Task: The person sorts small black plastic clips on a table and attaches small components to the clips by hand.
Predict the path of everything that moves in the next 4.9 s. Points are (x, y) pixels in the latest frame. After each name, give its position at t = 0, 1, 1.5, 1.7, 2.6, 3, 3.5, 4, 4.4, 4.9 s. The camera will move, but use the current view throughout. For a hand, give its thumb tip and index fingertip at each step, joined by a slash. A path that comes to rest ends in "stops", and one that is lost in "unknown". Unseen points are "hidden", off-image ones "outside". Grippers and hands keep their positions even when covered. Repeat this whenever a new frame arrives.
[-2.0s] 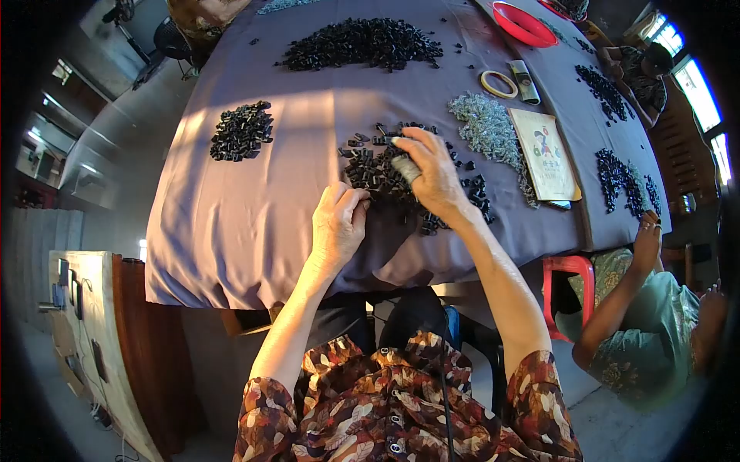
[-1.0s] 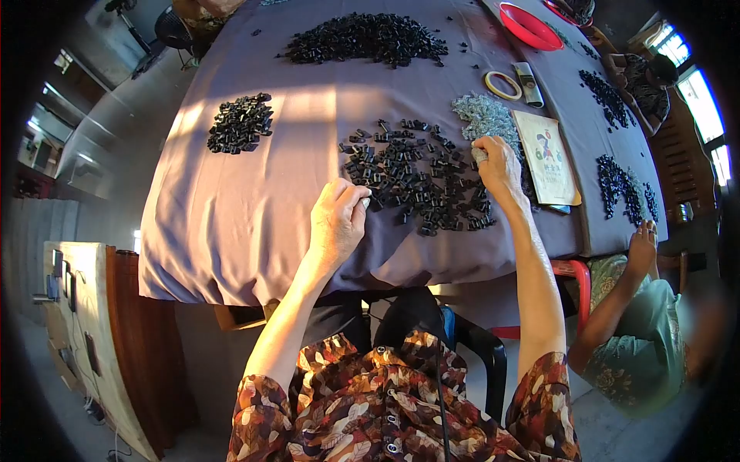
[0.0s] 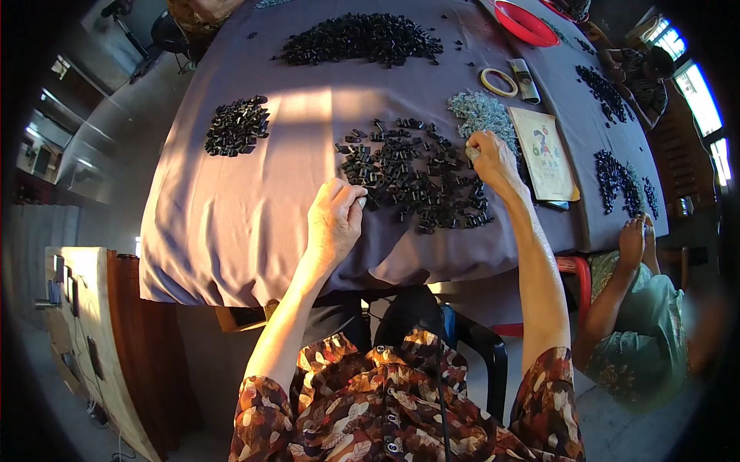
pile of black plastic clips: (412, 173) (391, 167) (402, 171) (400, 172) (397, 170) (384, 169) (385, 168) (383, 177) (386, 172) (382, 164)
right hand: (477, 151)/(473, 145) (412, 176)/(431, 140) (357, 168)/(371, 128) (356, 171)/(368, 131) (453, 196)/(475, 168) (387, 141)/(401, 113) (394, 118)/(392, 100) (382, 144)/(375, 135) (409, 231)/(419, 181) (414, 187)/(420, 154)

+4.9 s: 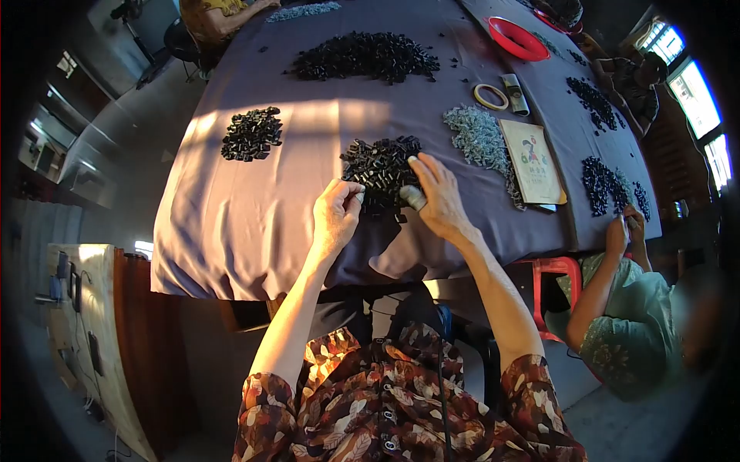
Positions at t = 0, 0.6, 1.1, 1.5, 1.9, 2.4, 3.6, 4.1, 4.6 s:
left hand: (358, 195)/(360, 191) (357, 194)/(359, 190) (360, 195)/(360, 192) (359, 195)/(361, 191) (355, 192)/(357, 188) (444, 221)/(447, 213) (444, 224)/(443, 227) (436, 218)/(438, 225) (431, 216)/(436, 222)
right hand: (413, 190)/(418, 162) (476, 163)/(479, 160) (485, 167)/(485, 163) (488, 181)/(487, 172) (469, 196)/(462, 182) (460, 217)/(457, 209) (458, 231)/(459, 220) (474, 203)/(477, 191) (442, 227)/(442, 215)

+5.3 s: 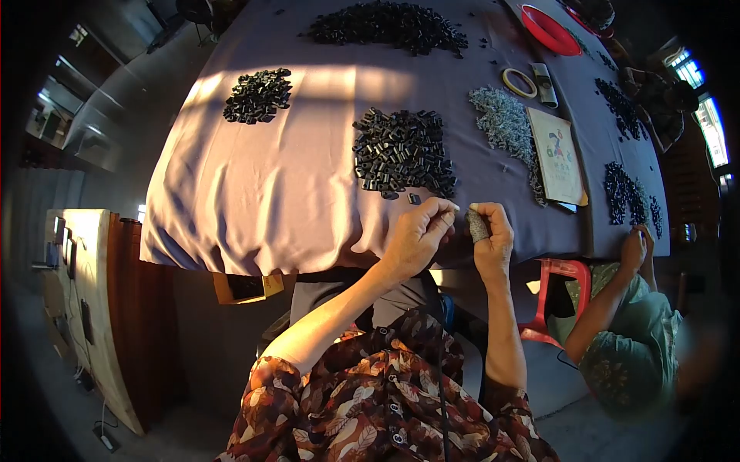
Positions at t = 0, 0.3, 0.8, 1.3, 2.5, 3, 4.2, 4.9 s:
left hand: (449, 213)/(455, 210) (434, 167)/(425, 138) (456, 166)/(438, 120) (437, 174)/(423, 132) (445, 183)/(440, 143) (366, 138)/(372, 119) (295, 180)/(295, 169) (427, 210)/(426, 208)
right hand: (478, 225)/(475, 210) (478, 219)/(477, 208) (477, 220)/(476, 209) (477, 221)/(477, 209) (476, 220)/(476, 209) (476, 220)/(473, 209) (475, 220)/(473, 210) (454, 233)/(456, 223)

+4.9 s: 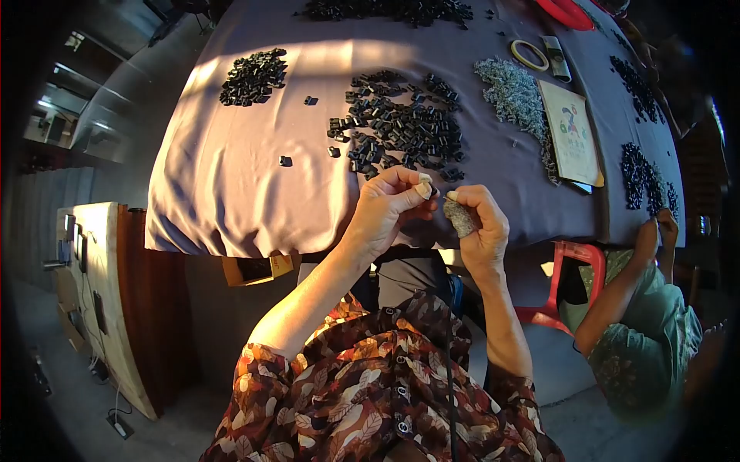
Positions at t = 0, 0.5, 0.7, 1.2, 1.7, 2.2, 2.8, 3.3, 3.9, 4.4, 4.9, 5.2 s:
small black plastic clip: (432, 193) (433, 201) (434, 202) (429, 203) (404, 166) (394, 166) stops
left hand: (425, 186)/(425, 184) (426, 194)/(424, 189) (427, 196)/(424, 194) (420, 199)/(420, 193) (394, 159)/(401, 153) (383, 160)/(389, 154) stops
right hand: (456, 211)/(457, 200) (452, 215)/(450, 203) (450, 215)/(449, 205) (435, 215)/(440, 206) (510, 168)/(509, 155) (514, 151)/(511, 140) (469, 102)/(462, 91) (454, 94)/(449, 86) (439, 87)/(430, 79) (408, 88)/(391, 78) (385, 89)/(367, 80) (413, 93)/(393, 79)

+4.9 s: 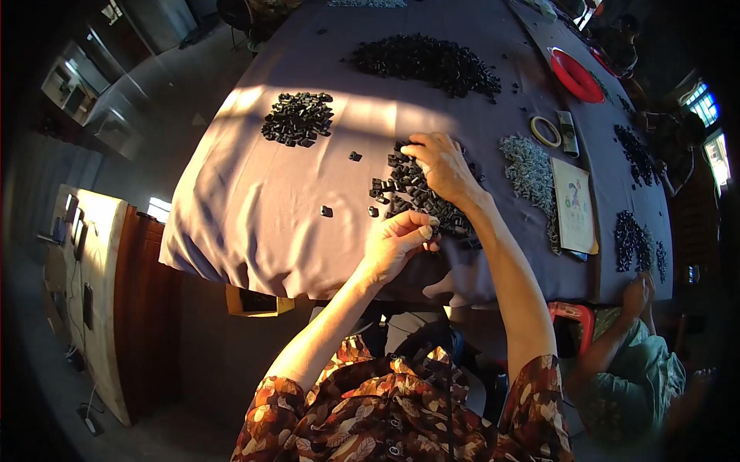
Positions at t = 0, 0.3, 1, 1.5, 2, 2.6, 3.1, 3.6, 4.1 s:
small black plastic clip: (436, 232) (435, 231) (435, 230) (435, 232) (435, 231) (435, 232) (441, 237) (460, 243) (458, 240)
left hand: (427, 229)/(430, 223) (428, 229)/(430, 224) (428, 229)/(429, 224) (427, 228)/(430, 223) (427, 228)/(430, 222) (426, 229)/(430, 222) (433, 235)/(437, 228) (453, 242)/(458, 234) (452, 239)/(457, 233)
right hand: (427, 160)/(413, 148) (449, 165)/(434, 151) (435, 163)/(419, 156) (455, 162)/(446, 154) (436, 162)/(422, 156) (454, 166)/(448, 156) (469, 260)/(461, 247) (472, 264)/(467, 247) (466, 252)/(462, 241)

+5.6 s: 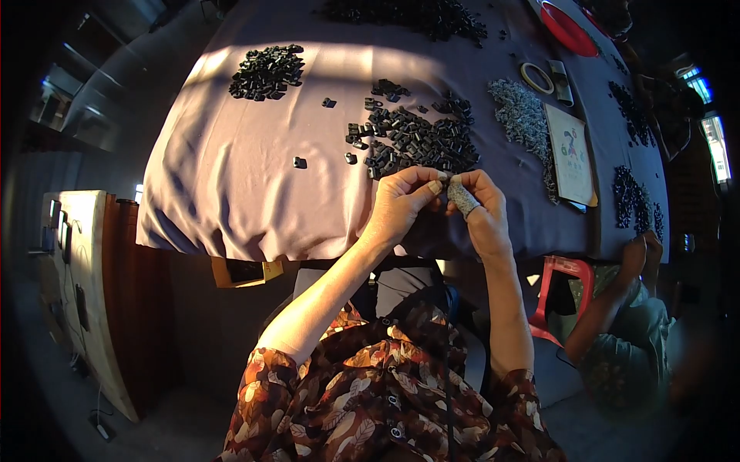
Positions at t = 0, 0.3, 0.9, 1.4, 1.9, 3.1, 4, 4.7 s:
left hand: (438, 185)/(444, 178) (437, 184)/(444, 178) (438, 185)/(443, 179) (438, 193)/(444, 189) (438, 194)/(443, 187) (441, 201)/(444, 193) (438, 194)/(443, 186) (438, 196)/(440, 189)
right hand: (456, 191)/(453, 185) (454, 189)/(451, 186) (451, 193)/(450, 191) (447, 199)/(452, 198) (446, 199)/(452, 197) (445, 203)/(455, 202) (447, 200)/(452, 196) (441, 199)/(449, 201)

